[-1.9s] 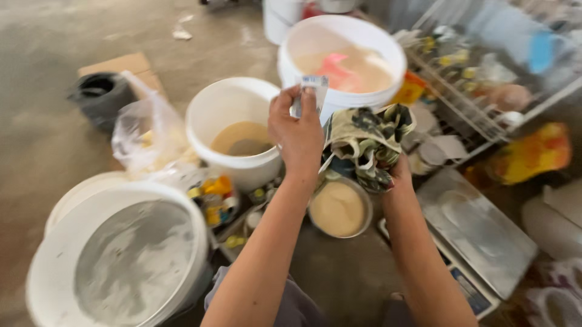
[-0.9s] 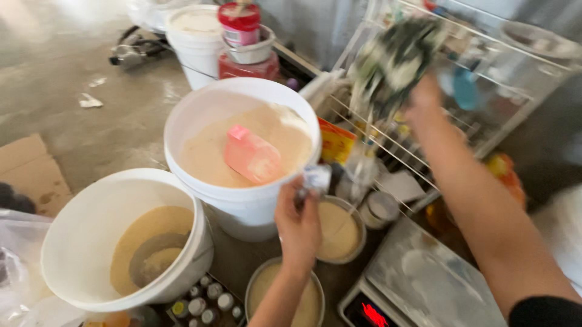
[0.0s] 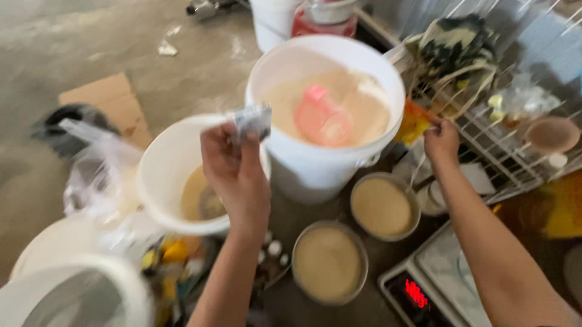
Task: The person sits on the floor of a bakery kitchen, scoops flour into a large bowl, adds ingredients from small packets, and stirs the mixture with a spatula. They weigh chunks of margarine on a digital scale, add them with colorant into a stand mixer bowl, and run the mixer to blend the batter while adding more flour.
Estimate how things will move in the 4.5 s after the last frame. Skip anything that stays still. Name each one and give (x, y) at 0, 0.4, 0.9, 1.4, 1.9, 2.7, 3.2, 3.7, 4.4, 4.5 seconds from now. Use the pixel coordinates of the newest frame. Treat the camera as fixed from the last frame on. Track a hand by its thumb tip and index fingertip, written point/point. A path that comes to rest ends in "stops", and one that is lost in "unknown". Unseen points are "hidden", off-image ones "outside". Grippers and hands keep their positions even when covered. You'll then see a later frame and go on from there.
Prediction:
small silver sachet: (252, 123) (196, 169) (256, 186) (339, 192) (385, 212) (332, 241) (336, 239) (337, 244) (338, 251) (337, 249)
black-handled scissors: hidden (264, 295) (269, 288) (355, 269) (402, 298) (352, 293) (344, 244) (351, 238) (357, 243) (358, 244)
left hand: (252, 136)/(242, 134) (197, 192)/(179, 172) (246, 195)/(242, 180) (335, 189)/(336, 189) (382, 211)/(382, 205) (332, 238)/(332, 238) (338, 259)/(339, 252) (337, 263)/(335, 254) (331, 257)/(334, 246) (331, 254)/(334, 241)
right hand: (428, 127)/(433, 118) (288, 236)/(285, 228) (278, 279)/(282, 271) (353, 297)/(349, 284) (392, 292)/(382, 292) (347, 291)/(351, 303) (345, 254)/(353, 250) (344, 250)/(347, 254) (347, 251)/(347, 254) (348, 252)/(349, 255)

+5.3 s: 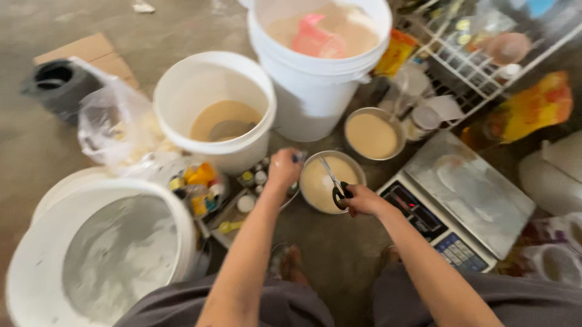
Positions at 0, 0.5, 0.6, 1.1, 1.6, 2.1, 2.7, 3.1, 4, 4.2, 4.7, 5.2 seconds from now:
small silver sachet: (297, 157) (192, 156) (200, 161) hidden hidden hidden hidden hidden hidden hidden hidden hidden
black-handled scissors: (337, 186) (257, 230) (251, 228) (252, 221) (252, 221) hidden hidden hidden hidden hidden hidden hidden
left hand: (301, 160)/(299, 151) (199, 160)/(193, 154) (195, 165)/(193, 159) (245, 149)/(241, 138) (457, 148)/(436, 113) outside outside outside unknown
right hand: (337, 206)/(341, 203) (261, 231)/(267, 224) (256, 230)/(261, 223) (270, 203)/(270, 193) (450, 179)/(491, 153) outside outside outside unknown

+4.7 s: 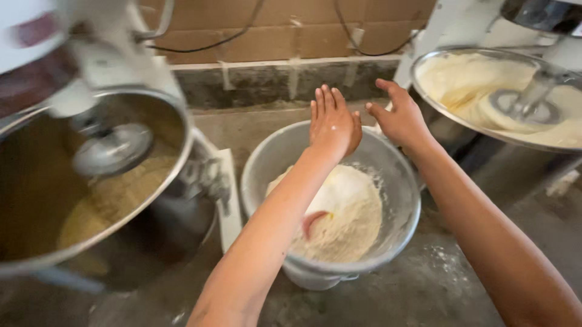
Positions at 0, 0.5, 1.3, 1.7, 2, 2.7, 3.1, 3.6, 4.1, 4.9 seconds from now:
gray plastic basin of flour: (331, 198) (331, 198) (331, 198) (331, 195) (329, 204) (447, 273) (461, 289) stops
white plastic bucket: (316, 278) (316, 278) (316, 278) (316, 278) (330, 292) (361, 323) (365, 326) stops
pink plastic spatula: (313, 222) (308, 225) (300, 232) (348, 205) (366, 178) (452, 216) (439, 242) (420, 279) hidden hidden
left hand: (355, 116)/(332, 92) (404, 117)/(388, 91) (296, 136)/(279, 123) (259, 155)/(283, 160) (269, 185)/(291, 189) (341, 266)/(345, 274) (357, 177)/(363, 168) (385, 187)/(377, 165) stops
right hand: (371, 110)/(381, 85) (408, 115)/(419, 86) (292, 213)/(302, 230) (391, 215)/(373, 202) (405, 197)/(390, 187) (484, 230)/(475, 218) (484, 291)/(486, 291) (449, 279)/(442, 287) (455, 272)/(455, 266) (521, 311)/(532, 311)

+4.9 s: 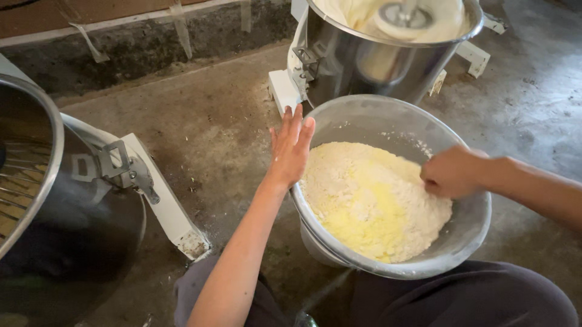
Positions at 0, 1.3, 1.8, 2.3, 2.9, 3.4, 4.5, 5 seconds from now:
pink plastic spatula: hidden (338, 203) (353, 200) (367, 197) (358, 174) (350, 154) (374, 148) (386, 206)
right hand: (430, 189)/(436, 186) (370, 201)/(364, 196) (430, 190)/(431, 186) (385, 192)/(385, 200) (387, 208)/(382, 200) (376, 161)/(370, 156) (397, 151)/(397, 151) (413, 201)/(409, 193)

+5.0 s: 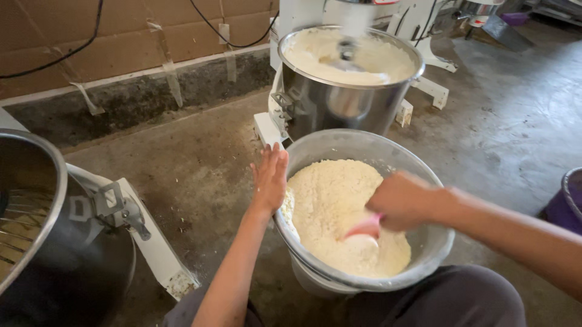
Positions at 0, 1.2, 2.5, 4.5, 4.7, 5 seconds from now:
left hand: (283, 157)/(275, 144) (282, 68)/(253, 78) (284, 71)/(254, 81) stops
right hand: (388, 221)/(384, 215) outside outside unknown

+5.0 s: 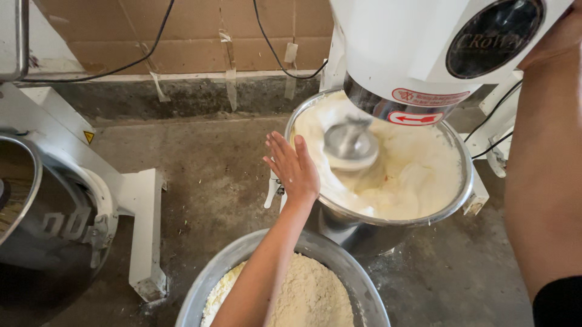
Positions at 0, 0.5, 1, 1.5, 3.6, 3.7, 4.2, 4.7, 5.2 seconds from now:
left hand: (299, 138)/(273, 133) (298, 138)/(272, 133) (296, 138)/(271, 134) (295, 137)/(271, 133) (302, 139)/(275, 132) (303, 140)/(276, 132) (328, 135)/(293, 119) (346, 178)/(320, 141) (303, 233)/(283, 190)
right hand: outside outside outside outside (569, 37)/outside (531, 36)/(567, 26) (450, 118)/(495, 106) (406, 173)/(442, 162) (380, 297)/(410, 272)

